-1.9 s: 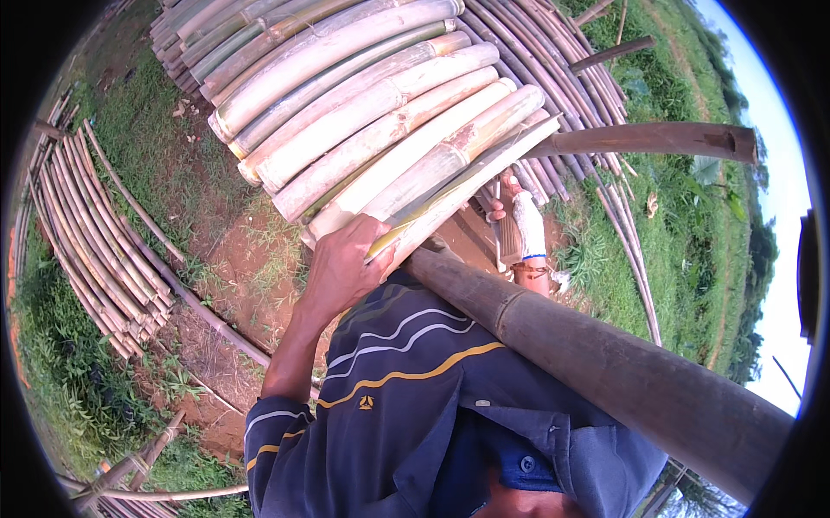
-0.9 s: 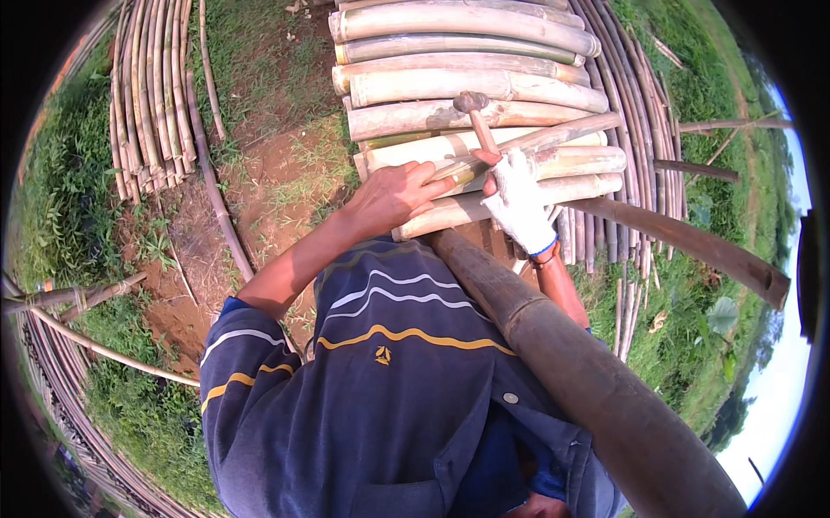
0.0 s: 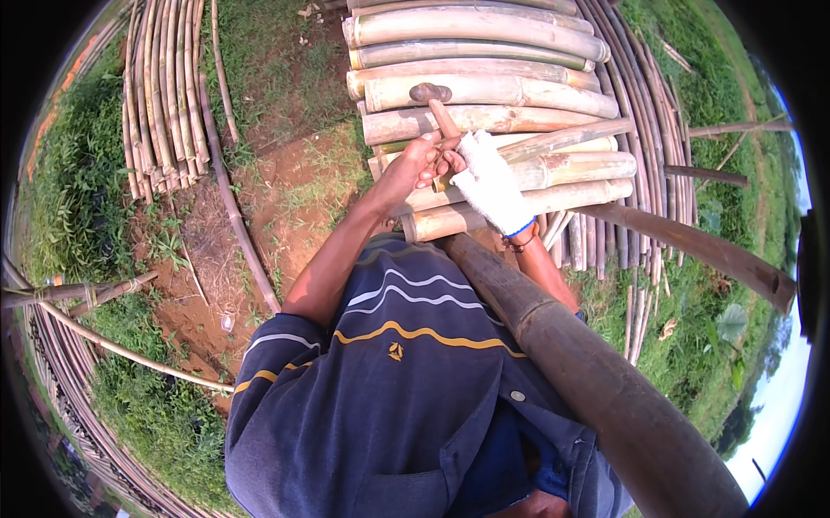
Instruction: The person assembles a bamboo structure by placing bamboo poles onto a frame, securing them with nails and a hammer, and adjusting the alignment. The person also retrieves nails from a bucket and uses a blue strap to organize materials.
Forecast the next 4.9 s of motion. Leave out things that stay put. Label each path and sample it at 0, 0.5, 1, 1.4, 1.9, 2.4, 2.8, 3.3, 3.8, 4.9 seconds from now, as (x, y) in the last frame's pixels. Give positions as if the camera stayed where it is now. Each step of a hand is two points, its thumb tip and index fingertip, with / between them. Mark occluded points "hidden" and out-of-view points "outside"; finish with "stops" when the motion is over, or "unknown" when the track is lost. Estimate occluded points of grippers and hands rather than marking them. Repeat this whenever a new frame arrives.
ball-peen hammer with wooden handle: (455, 139) (468, 137) (512, 181) (512, 187) (518, 208) (526, 207) (531, 209) (543, 217) (537, 169) (554, 201)
yellow-green split bamboo slat: (536, 145) (536, 145) (536, 145) (533, 146) (533, 151) (534, 147) (536, 143) (539, 146) (535, 146) (549, 226)
left hand: (433, 137)/(453, 134) (455, 157)/(456, 157) (451, 167)/(443, 163) (450, 171)/(448, 166) (457, 190)/(455, 182) (455, 192)/(454, 184) (454, 194)/(452, 186) (455, 193)/(452, 186) (458, 204)/(449, 179) (493, 255)/(491, 244)
right hand: (451, 160)/(451, 149) (467, 155)/(462, 141) (509, 188)/(505, 141) (518, 206)/(510, 161) (531, 236)/(520, 190) (531, 232)/(529, 187) (530, 234)/(535, 187) (530, 239)/(541, 192) (531, 185)/(537, 147) (565, 213)/(549, 191)

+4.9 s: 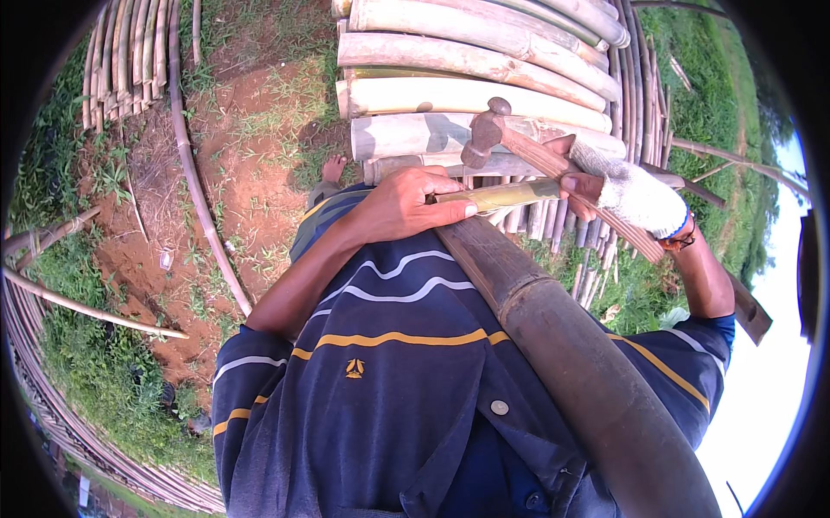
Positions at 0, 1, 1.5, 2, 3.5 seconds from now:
ball-peen hammer with wooden handle: (552, 164) (566, 127) (605, 69) (595, 87) (564, 108)
yellow-green split bamboo slat: (538, 190) (544, 205) (552, 198) (558, 203) (540, 195)
left hand: (469, 210)/(465, 196) (467, 220)/(470, 210) (463, 221)/(464, 212) (463, 223)/(460, 213) (461, 231)/(462, 196)
right hand: (566, 180)/(547, 152) (565, 128)/(556, 119) (596, 56)/(610, 99) (584, 102)/(583, 113) (550, 107)/(546, 111)

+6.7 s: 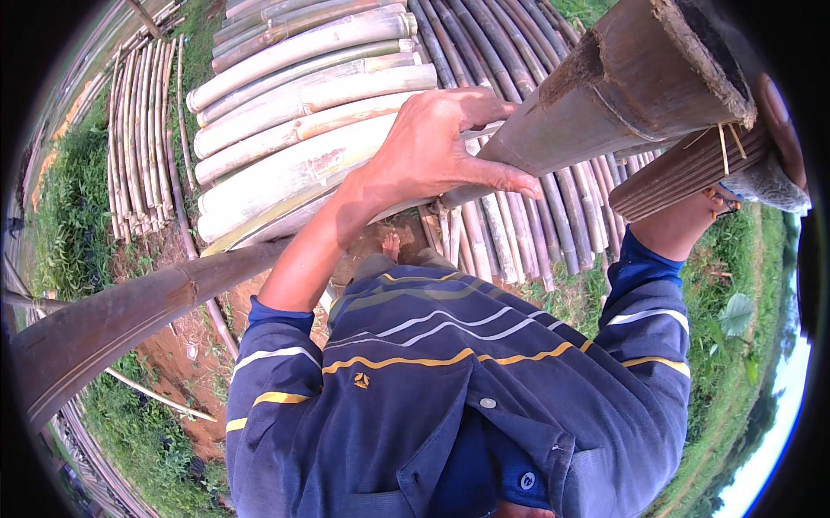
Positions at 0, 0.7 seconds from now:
left hand: (516, 194)/(515, 117) (513, 153)/(480, 86)

